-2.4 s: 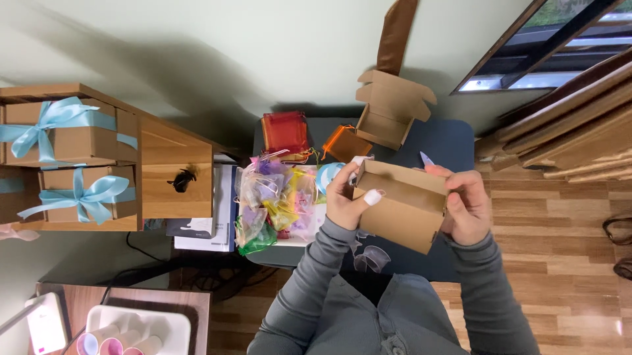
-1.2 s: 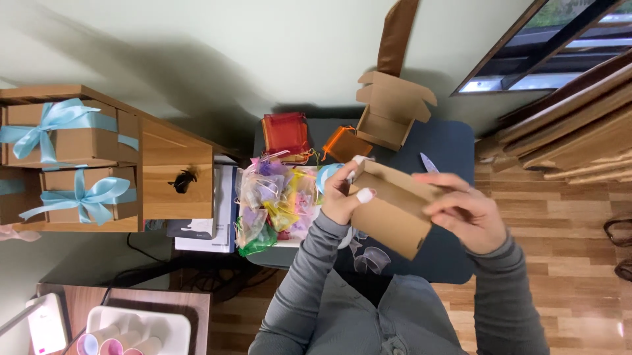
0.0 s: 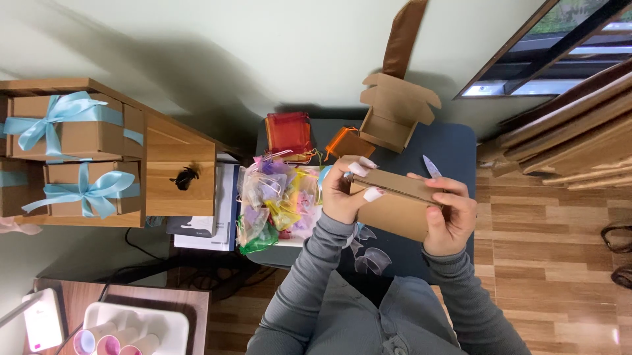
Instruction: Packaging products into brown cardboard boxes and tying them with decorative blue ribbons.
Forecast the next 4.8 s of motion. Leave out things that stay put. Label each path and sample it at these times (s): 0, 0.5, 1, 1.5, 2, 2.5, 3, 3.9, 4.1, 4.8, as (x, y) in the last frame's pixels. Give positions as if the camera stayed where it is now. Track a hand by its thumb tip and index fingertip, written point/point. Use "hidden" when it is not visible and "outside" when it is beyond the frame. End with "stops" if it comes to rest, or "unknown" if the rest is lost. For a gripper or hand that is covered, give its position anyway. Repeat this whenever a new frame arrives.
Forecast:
small brown cardboard box: (397, 202) (407, 197) (407, 193) (404, 199) (395, 209) (397, 194) stops
length of light blue ribbon: hidden hidden hidden hidden hidden hidden hidden (382, 166) (392, 163) (395, 162)
left hand: (382, 192)/(363, 173) (402, 226)/(380, 198) (390, 196)/(374, 149) (384, 196)/(370, 167) (384, 211)/(368, 180) (335, 187)/(320, 166) (336, 194)/(319, 170) (348, 201)/(339, 170) (337, 190)/(336, 177) (274, 149)/(265, 145)
right hand: (430, 208)/(439, 193) (447, 183)/(418, 166) (426, 218)/(434, 182) (434, 187)/(429, 171) (399, 204)/(419, 186) (406, 197)/(427, 177) (351, 178)/(348, 163) (389, 159)/(386, 155) (424, 141)/(418, 137) (493, 130)/(496, 126)

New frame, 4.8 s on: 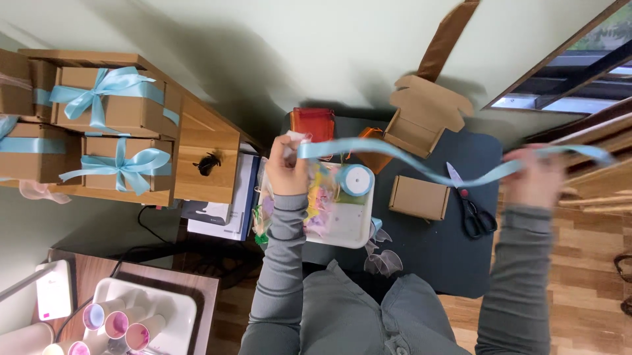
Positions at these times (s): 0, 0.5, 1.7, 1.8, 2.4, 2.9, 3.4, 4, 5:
length of light blue ribbon: (425, 171) (363, 191) (384, 184) (387, 188) (370, 220) stops
black-handled scissors: (467, 200) (467, 200) (467, 200) (467, 200) (467, 200) (467, 200) (469, 203) (449, 203) (418, 211)
left hand: (305, 145)/(297, 140) (364, 199)/(366, 183) (354, 187)/(359, 154) (396, 194)/(392, 161) (398, 204)/(395, 200) (388, 188)/(388, 187) (388, 191)/(379, 160) (382, 197)/(392, 188) (387, 201)/(391, 164)
right hand: (527, 149)/(530, 145) (385, 194)/(392, 156) (428, 171)/(425, 163) (405, 188)/(406, 171) (411, 206)/(408, 193) (465, 203)/(470, 196) (471, 230)/(483, 220) (451, 231)/(456, 231) (427, 233)/(431, 234)

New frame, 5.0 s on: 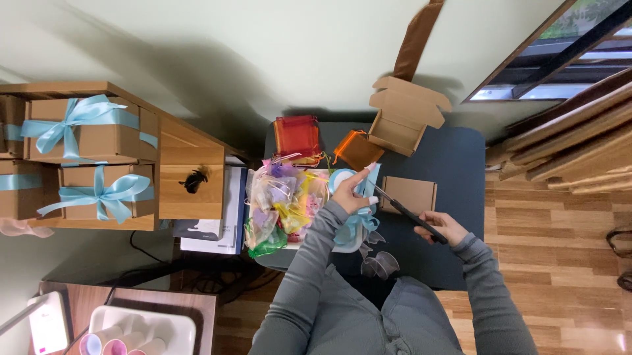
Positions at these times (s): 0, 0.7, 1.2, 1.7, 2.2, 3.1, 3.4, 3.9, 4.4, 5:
length of light blue ribbon: (360, 219) (360, 219) (360, 219) (360, 220) (360, 220) (348, 213) (344, 212) (366, 200) (378, 192) (371, 192)
black-handled scissors: (403, 209) (406, 211) (401, 207) (396, 206) (396, 206) (466, 180) (465, 183) (460, 179) stops
left hand: (373, 201)/(373, 164) (375, 203)/(374, 164) (377, 205)/(379, 167) (377, 205)/(380, 168) (380, 206)/(382, 167) (350, 174)/(340, 145) (344, 151)/(336, 135) (377, 171)/(374, 149) (387, 196)/(366, 153) (350, 201)/(345, 201)
right hand: (416, 229)/(421, 229) (419, 227)/(426, 227) (415, 222)/(426, 223) (406, 223)/(419, 224) (405, 221)/(417, 222) (459, 200)/(472, 207) (458, 204)/(475, 204) (409, 198)/(412, 176) (403, 178)/(390, 176) (464, 171)/(457, 179)

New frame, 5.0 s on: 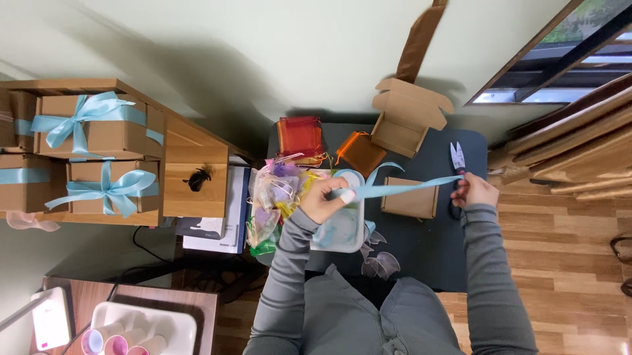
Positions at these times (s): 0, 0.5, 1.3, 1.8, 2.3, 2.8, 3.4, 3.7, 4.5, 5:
small brown cardboard box: (410, 198) (410, 198) (405, 199) (411, 208) (407, 213) (410, 210) (412, 212) (398, 210) (403, 216) (403, 216)
length of light blue ribbon: (374, 191) (384, 199) (382, 190) (381, 188) (368, 201) (369, 202) (374, 202) (432, 201) (437, 224) (439, 220)
left hand: (354, 199)/(349, 199) (389, 197)/(386, 190) (374, 201)/(364, 179) (364, 193)/(361, 179) (361, 213)/(359, 193) (356, 204)/(356, 200) (360, 196)/(355, 200) (365, 201)/(362, 203) (350, 209)/(345, 206) (345, 208)/(345, 205)
right hand: (468, 172)/(461, 180) (403, 191)/(400, 171) (411, 219)/(415, 181) (423, 212)/(417, 197) (426, 200)/(426, 224) (436, 200)/(440, 203) (446, 220)/(444, 226) (438, 202)/(436, 209) (455, 233)/(458, 234) (465, 229)/(466, 238)

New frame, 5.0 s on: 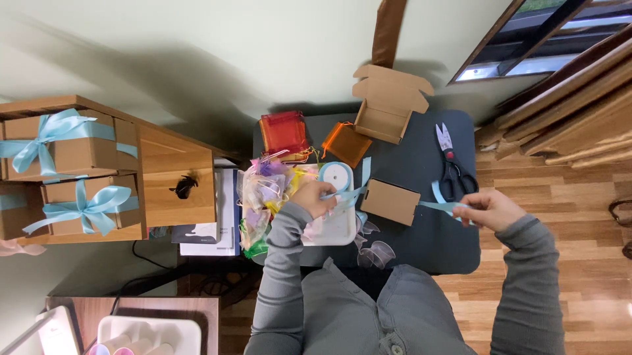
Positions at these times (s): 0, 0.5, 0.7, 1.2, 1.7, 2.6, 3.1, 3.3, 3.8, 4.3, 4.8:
length of light blue ribbon: (430, 205) (404, 210) (399, 178) (429, 162) (393, 180) (395, 194) (388, 197) (388, 198) (393, 205) (400, 200) (404, 201)
left hand: (335, 201)/(335, 199) (383, 211)/(381, 201) (398, 211)/(402, 198) (418, 182)/(418, 127) (383, 200)/(383, 174) (382, 197)/(378, 197) (375, 186)/(379, 189) (353, 185)/(359, 183) (345, 181)/(350, 182) (360, 189)/(361, 196) (379, 159)/(380, 165)
right hand: (456, 212)/(459, 220) (416, 204)/(403, 203) (403, 196)/(394, 168) (381, 202)/(381, 188) (394, 185)/(389, 201) (390, 194)/(386, 203) (397, 205)/(389, 207) (413, 207)/(400, 200) (433, 207)/(432, 222) (439, 184)/(434, 193) (432, 206)/(423, 219)

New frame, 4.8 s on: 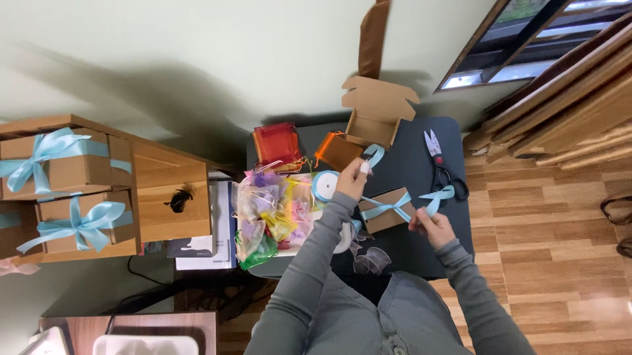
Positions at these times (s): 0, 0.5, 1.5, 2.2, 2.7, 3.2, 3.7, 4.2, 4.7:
small brown cardboard box: (388, 210) (386, 211) (385, 214) (386, 215) (386, 214) (386, 206) (394, 199) (388, 195) (377, 212)
left hand: (367, 166)/(369, 172) (376, 203)/(377, 192) (376, 205)/(377, 198) (382, 207)/(376, 195) (379, 203)/(374, 193) (379, 199)/(369, 192) (379, 194)/(373, 190) (360, 182)/(355, 179) (349, 186)/(346, 185)
right hand: (422, 209)/(414, 222) (400, 215)/(407, 208) (399, 235)/(401, 240) (408, 226)/(408, 225) (407, 221)/(406, 216) (410, 219)/(411, 210) (421, 204)/(421, 211) stops

